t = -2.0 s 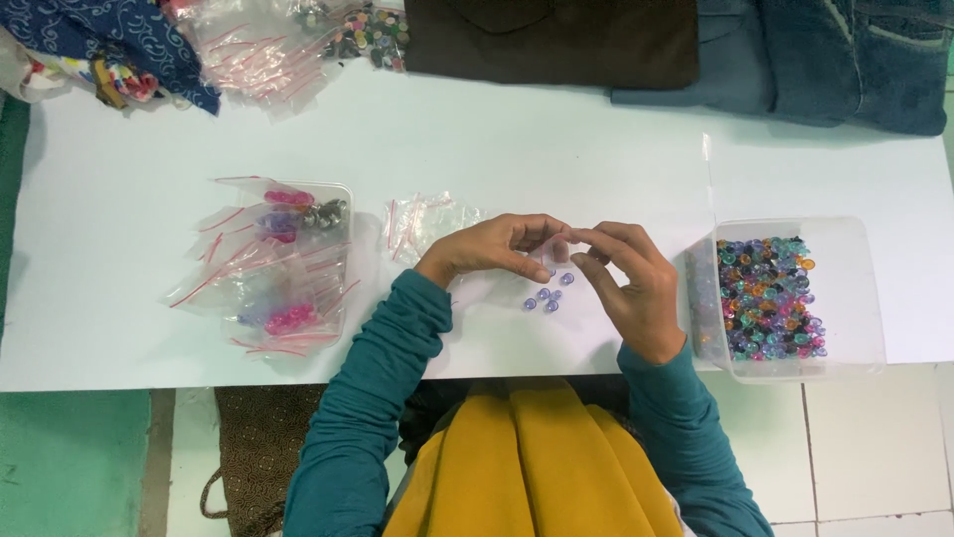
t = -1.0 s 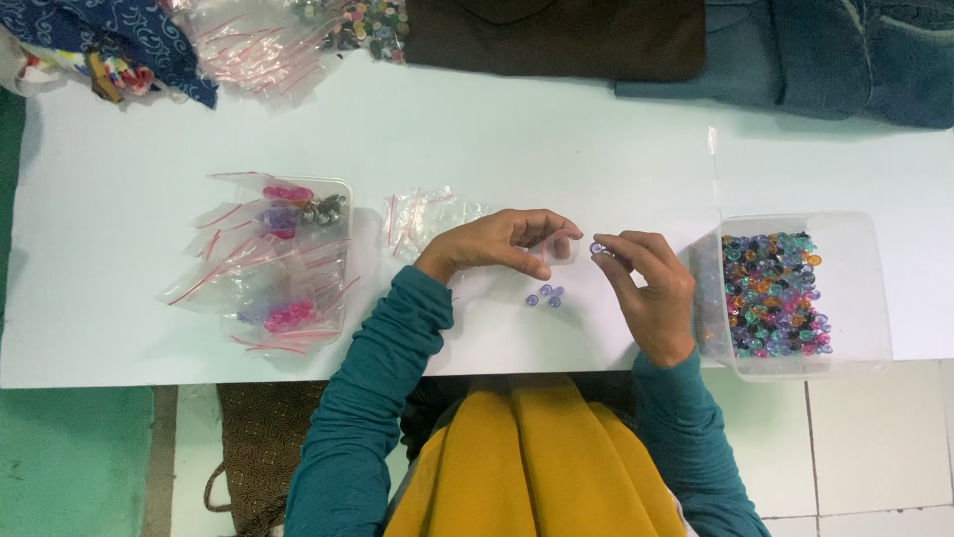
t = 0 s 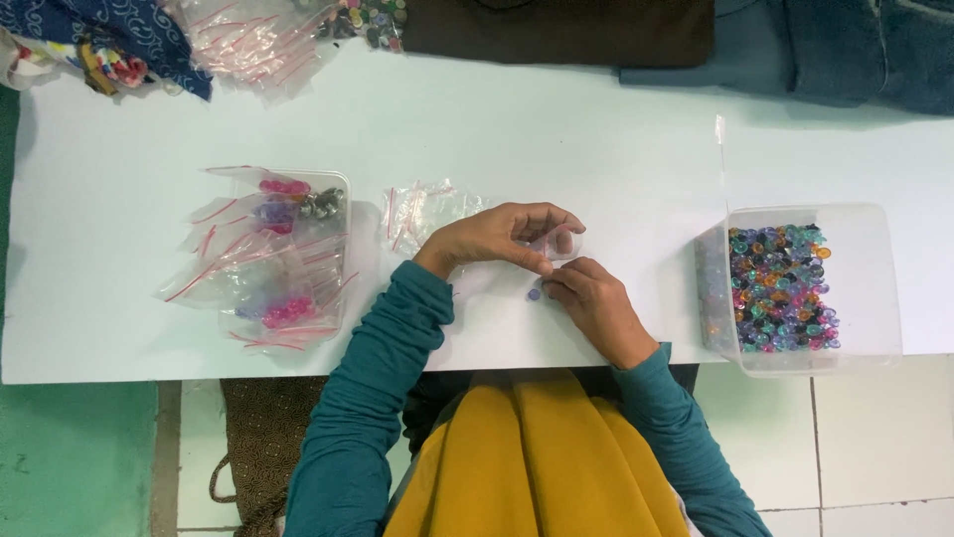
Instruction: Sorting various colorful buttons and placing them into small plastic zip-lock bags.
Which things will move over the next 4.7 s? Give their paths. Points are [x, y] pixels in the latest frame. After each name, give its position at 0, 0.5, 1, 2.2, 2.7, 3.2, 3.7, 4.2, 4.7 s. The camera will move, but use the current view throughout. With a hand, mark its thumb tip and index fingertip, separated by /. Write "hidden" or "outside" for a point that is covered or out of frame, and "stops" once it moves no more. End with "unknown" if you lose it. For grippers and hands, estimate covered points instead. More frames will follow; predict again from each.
small clear zip-lock bag: [558, 242] [553, 245] [555, 245] [554, 245] [553, 245] [550, 242] [541, 222] [580, 210] [581, 212]
left hand: [551, 276]/[581, 228] [550, 276]/[580, 230] [551, 277]/[581, 232] [549, 276]/[579, 229] [550, 278]/[580, 232] [552, 266]/[581, 231] [523, 182]/[571, 196] [574, 239]/[580, 195] [576, 246]/[583, 202]
right hand: [550, 284]/[547, 278] [547, 304]/[546, 297] [545, 311]/[543, 306] [552, 312]/[554, 287] [543, 314]/[538, 300] [578, 241]/[573, 227] [567, 222]/[569, 206] [583, 221]/[583, 224] [588, 218]/[588, 212]

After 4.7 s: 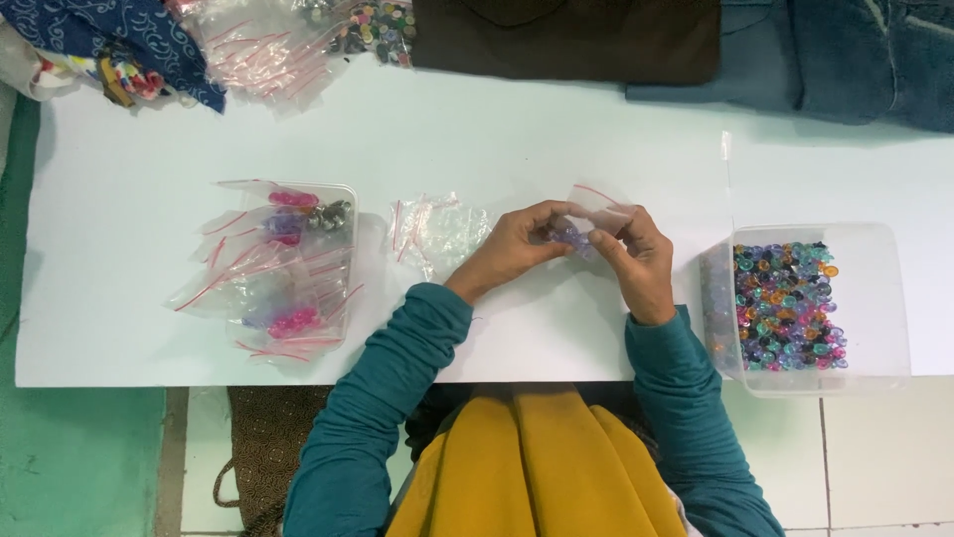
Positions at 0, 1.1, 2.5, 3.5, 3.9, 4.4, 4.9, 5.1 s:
small clear zip-lock bag: [586, 221] [590, 229] [559, 232] [422, 256] [276, 235] [280, 217] stops
left hand: [580, 255]/[588, 211] [581, 238]/[574, 239] [569, 236]/[568, 232] [346, 322]/[317, 293] [344, 321]/[315, 290] [356, 328]/[319, 291] [636, 335]/[651, 312] [738, 341]/[762, 317]
right hand: [593, 226]/[593, 220] [595, 220]/[593, 227] [589, 230]/[589, 235] [438, 245]/[433, 248] [313, 230]/[299, 226] [394, 251]/[342, 243] [678, 337]/[661, 317] [814, 357]/[813, 319]

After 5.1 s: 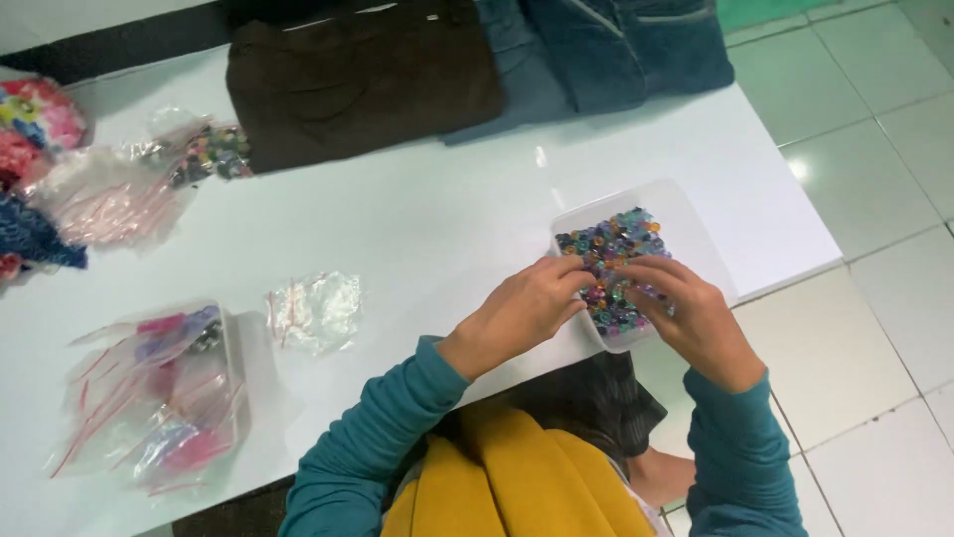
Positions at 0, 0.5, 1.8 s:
left hand: [583, 306]/[593, 280] [588, 272]/[596, 252] [580, 263]/[579, 256]
right hand: [629, 297]/[615, 268] [642, 283]/[630, 253] [661, 278]/[635, 237]

